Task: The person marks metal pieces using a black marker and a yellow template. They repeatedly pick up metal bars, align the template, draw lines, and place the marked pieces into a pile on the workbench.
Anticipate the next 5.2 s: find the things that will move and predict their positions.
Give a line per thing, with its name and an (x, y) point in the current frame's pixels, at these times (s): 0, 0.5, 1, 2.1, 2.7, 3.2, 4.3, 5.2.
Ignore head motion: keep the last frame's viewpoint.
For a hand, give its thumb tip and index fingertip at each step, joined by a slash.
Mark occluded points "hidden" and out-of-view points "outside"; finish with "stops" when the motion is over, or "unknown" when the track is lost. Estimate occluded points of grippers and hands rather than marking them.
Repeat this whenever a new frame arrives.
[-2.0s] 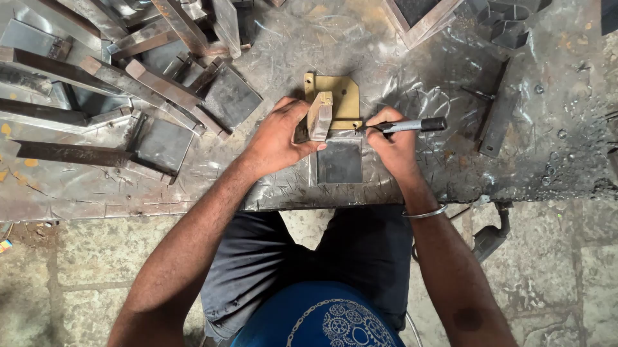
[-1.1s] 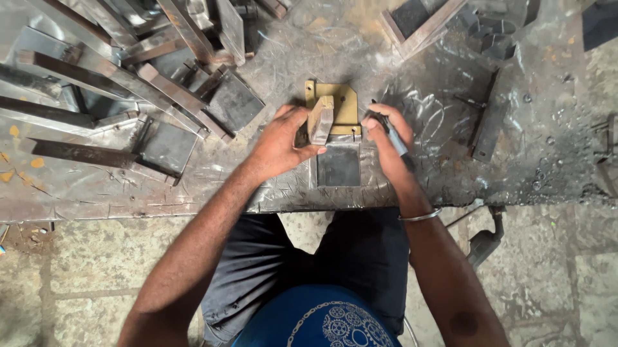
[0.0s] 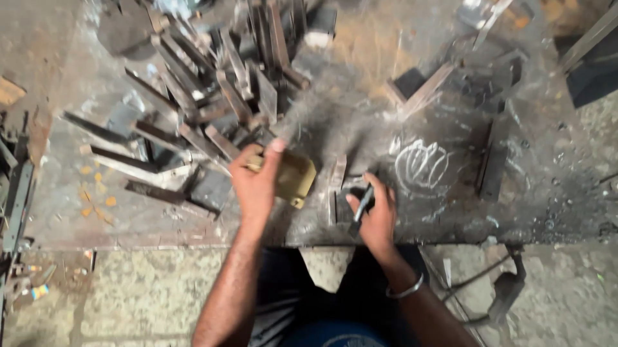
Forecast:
black and silver marker: (362, 207) (379, 147) (383, 209) (366, 196) (364, 196) (365, 196) (359, 209) (417, 183)
yellow metal template: (288, 175) (315, 226) (334, 211) (343, 199) (343, 198) (341, 199) (338, 201) (345, 199)
steel bracket with square plate: (346, 198) (359, 169) (353, 165) (346, 153) (349, 153) (347, 153) (338, 155) (339, 155)
left hand: (279, 144)/(265, 171) (310, 191)/(306, 202) (342, 171)/(329, 147) (339, 176)/(321, 166) (339, 171)/(317, 171) (343, 188)/(317, 166) (335, 194)/(329, 165) (338, 193)/(328, 167)
right hand: (349, 198)/(368, 176) (358, 149)/(363, 134) (362, 198)/(374, 178) (351, 188)/(355, 167) (351, 187)/(356, 166) (351, 187)/(355, 166) (342, 187)/(353, 172) (396, 170)/(388, 165)

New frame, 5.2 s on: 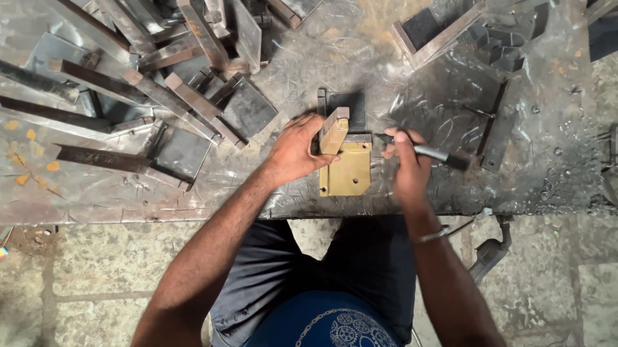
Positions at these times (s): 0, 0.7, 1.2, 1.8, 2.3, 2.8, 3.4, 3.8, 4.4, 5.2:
black and silver marker: (428, 151) (417, 132) (415, 133) (413, 131) (413, 132) (420, 124) (409, 129) (395, 127) (389, 132) (477, 54)
steel bracket with square plate: (341, 114) (342, 113) (341, 114) (341, 113) (340, 114) (340, 110) (333, 90) outside outside outside
left hand: (337, 160)/(326, 128) (337, 161)/(327, 126) (338, 161)/(327, 128) (336, 160)/(326, 125) (337, 161)/(327, 126) (337, 159)/(327, 121) (329, 74)/(328, 66) outside (280, 110)/(275, 101) (288, 168)/(269, 145)
right hand: (405, 134)/(395, 128) (382, 139)/(383, 138) (378, 141)/(380, 140) (378, 139)/(380, 139) (376, 135)/(380, 135) (392, 117)/(392, 111) (384, 114)/(382, 102) (376, 116)/(375, 105) (370, 117)/(367, 104) (457, 31)/(463, 16)

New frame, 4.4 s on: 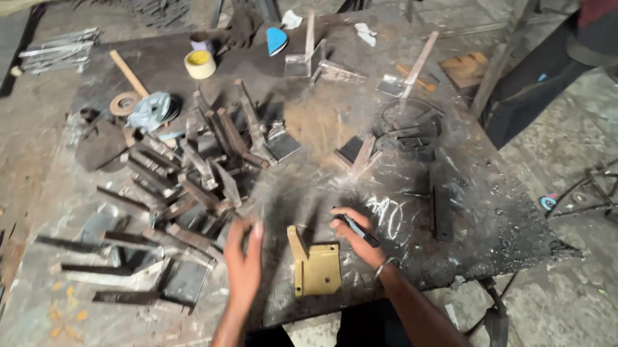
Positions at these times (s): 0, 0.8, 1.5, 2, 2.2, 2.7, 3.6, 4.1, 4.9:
black and silver marker: (357, 229) (394, 163) (397, 234) (399, 241) (398, 242) (393, 239) (394, 237) (336, 267) (327, 246)
yellow metal template: (315, 267) (315, 267) (315, 267) (320, 269) (322, 269) (323, 263) (311, 220) (306, 210) (306, 216)
steel bracket with square plate: (356, 155) (361, 158) (369, 220) (371, 220) (371, 222) (372, 221) (372, 219) (324, 238) (309, 260)
left hand: (259, 229)/(256, 224) (277, 276)/(260, 259) (276, 272)/(264, 255) (314, 246)/(308, 231) (308, 250)/(309, 237) (308, 243)/(304, 241) (295, 215)/(294, 206) (302, 225)/(304, 214) (307, 222)/(303, 216)
right hand: (338, 221)/(334, 211) (374, 153)/(375, 143) (373, 221)/(381, 210) (378, 220)/(383, 208) (376, 222)/(380, 209) (372, 221)/(373, 211) (373, 220)/(381, 213) (315, 242)/(324, 236) (312, 247)/(318, 229)

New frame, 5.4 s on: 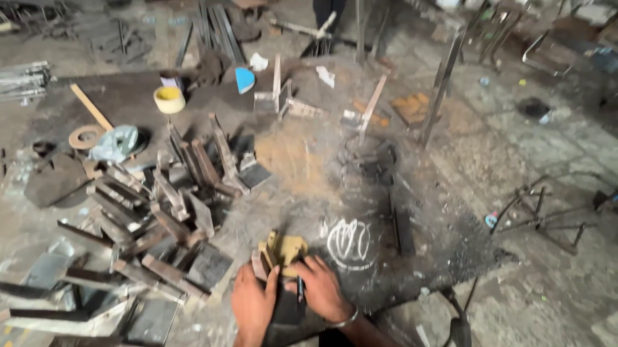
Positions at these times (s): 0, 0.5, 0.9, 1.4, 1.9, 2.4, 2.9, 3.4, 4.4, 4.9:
black and silver marker: (300, 286) (339, 268) (297, 280) (295, 286) (292, 286) (286, 293) (295, 280) (300, 288) (290, 290) (290, 289)
right hand: (287, 285)/(289, 267) (314, 263)/(338, 235) (286, 285)/(287, 259) (288, 278)/(282, 266) (299, 280)/(285, 263) (293, 282)/(283, 261) (299, 276)/(284, 263) (302, 284)/(288, 266) (299, 283)/(291, 268) (297, 282)/(289, 267)

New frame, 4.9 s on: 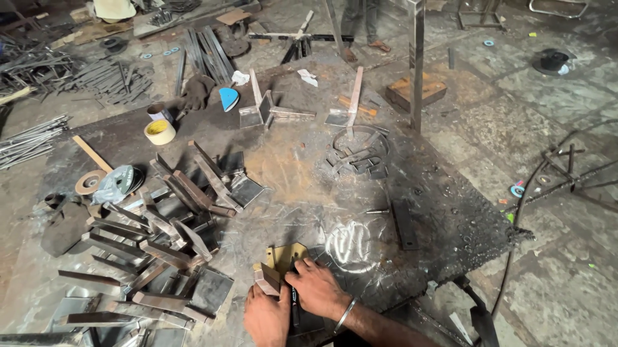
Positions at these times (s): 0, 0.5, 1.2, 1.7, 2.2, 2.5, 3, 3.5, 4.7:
black and silver marker: (295, 301) (303, 298) (310, 301) (311, 305) (313, 308) (311, 306) (310, 304) (310, 306) (357, 259)
yellow metal template: (285, 258) (291, 264) (290, 272) (290, 270) (291, 273) (289, 269) (291, 270) (291, 268) (295, 271)
steel bracket with square plate: (295, 310) (301, 316) (308, 320) (311, 319) (312, 322) (310, 320) (311, 316) stops
left hand: (285, 284)/(261, 287) (291, 300)/(266, 288) (299, 315)/(282, 284) (305, 312)/(276, 295) (301, 311)/(276, 298) (301, 313)/(276, 299) (302, 313)/(277, 298) (301, 311)/(276, 294) (299, 313)/(284, 279)
right hand: (301, 293)/(290, 279) (308, 294)/(296, 284) (315, 299)/(303, 288) (317, 298)/(301, 287) (319, 299)/(303, 288) (318, 298)/(302, 287) (320, 298)/(301, 286) (317, 297)/(301, 286) (339, 262)/(334, 257)

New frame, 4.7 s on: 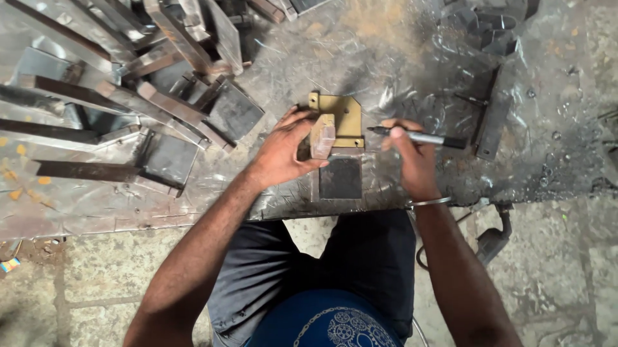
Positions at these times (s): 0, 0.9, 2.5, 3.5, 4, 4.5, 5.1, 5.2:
black and silver marker: (420, 137) (407, 146) (404, 147) (367, 160) (358, 159) (354, 162) (358, 165) (358, 159)
steel bracket with square plate: (334, 171) (334, 171) (334, 173) (335, 177) (334, 174) (334, 175) (324, 185) (312, 186)
left hand: (324, 166)/(320, 123) (324, 167)/(318, 126) (324, 168)/(317, 126) (331, 166)/(308, 134) (326, 162)/(307, 143) (338, 157)/(312, 126) (316, 162)/(298, 146) (305, 163)/(285, 150)
right hand: (395, 130)/(390, 122) (370, 150)/(374, 146) (368, 153)/(372, 150) (346, 145)/(351, 124) (338, 145)/(342, 126) stops

